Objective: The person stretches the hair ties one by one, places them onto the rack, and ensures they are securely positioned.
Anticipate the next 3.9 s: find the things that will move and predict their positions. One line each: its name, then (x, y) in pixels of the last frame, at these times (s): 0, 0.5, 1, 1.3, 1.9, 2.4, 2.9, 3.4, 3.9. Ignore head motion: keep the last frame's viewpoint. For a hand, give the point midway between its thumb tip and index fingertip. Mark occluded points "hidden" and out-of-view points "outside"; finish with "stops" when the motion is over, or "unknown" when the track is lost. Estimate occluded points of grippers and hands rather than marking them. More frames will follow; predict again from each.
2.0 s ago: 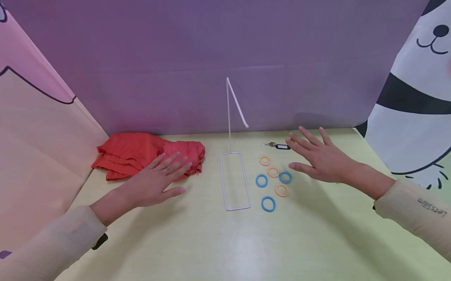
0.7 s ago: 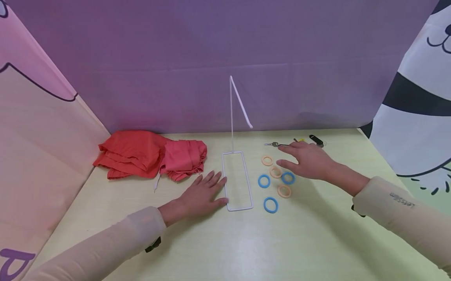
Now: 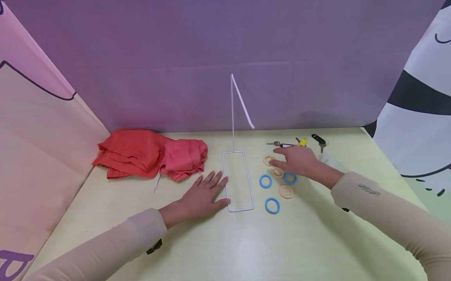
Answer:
orange hair tie: (268, 161) (268, 161) (269, 161) (268, 160) (272, 150) (277, 132) (277, 139) (263, 139) (254, 119)
right hand: (264, 156) (261, 159) (260, 159) (260, 159) (262, 151) (268, 135) (269, 140) (253, 139) (248, 118)

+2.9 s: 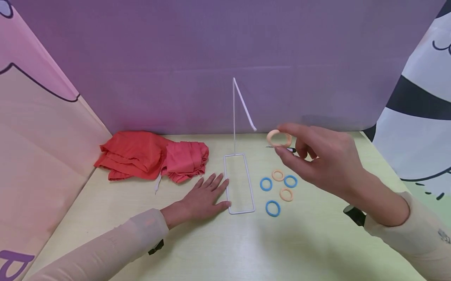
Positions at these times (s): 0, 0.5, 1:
orange hair tie: (279, 139) (265, 138) (256, 120)
right hand: (270, 141) (255, 140) (249, 120)

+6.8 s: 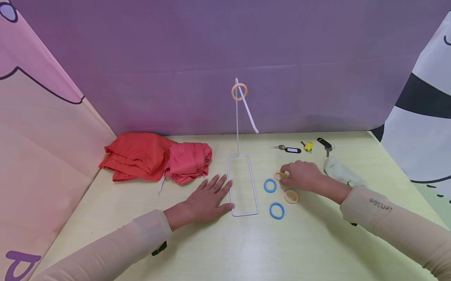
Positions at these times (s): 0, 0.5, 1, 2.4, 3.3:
orange hair tie: (281, 176) (282, 171) (282, 152) (264, 130) (248, 102)
right hand: (273, 176) (273, 171) (275, 153) (256, 131) (244, 105)

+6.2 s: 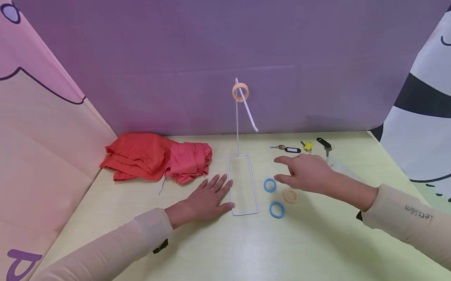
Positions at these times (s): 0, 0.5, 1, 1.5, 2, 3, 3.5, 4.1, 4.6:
blue hair tie: (270, 185) (270, 185) (270, 185) (269, 185) (270, 185) (276, 143) (275, 142) (259, 126) hidden
right hand: (268, 170) (266, 184) (263, 186) (262, 185) (264, 184) (269, 146) (269, 143) (255, 126) unknown

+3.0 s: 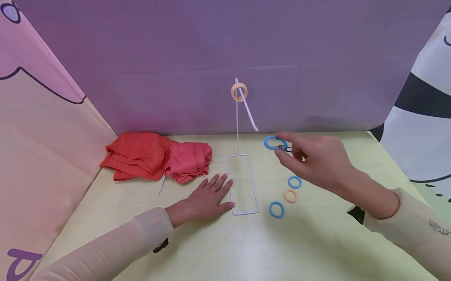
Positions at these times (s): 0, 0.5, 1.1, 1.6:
blue hair tie: (276, 143) (275, 142) (259, 126) hidden
right hand: (269, 146) (269, 143) (255, 126) unknown

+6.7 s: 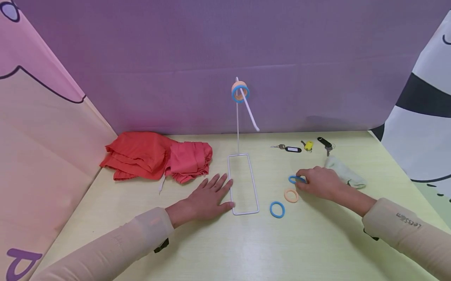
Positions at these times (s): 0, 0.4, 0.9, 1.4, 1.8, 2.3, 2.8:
blue hair tie: (297, 180) (297, 174) (296, 146) (284, 139) (267, 132) (261, 124) (251, 106)
right hand: (288, 179) (290, 173) (289, 149) (277, 140) (263, 133) (255, 125) (249, 107)

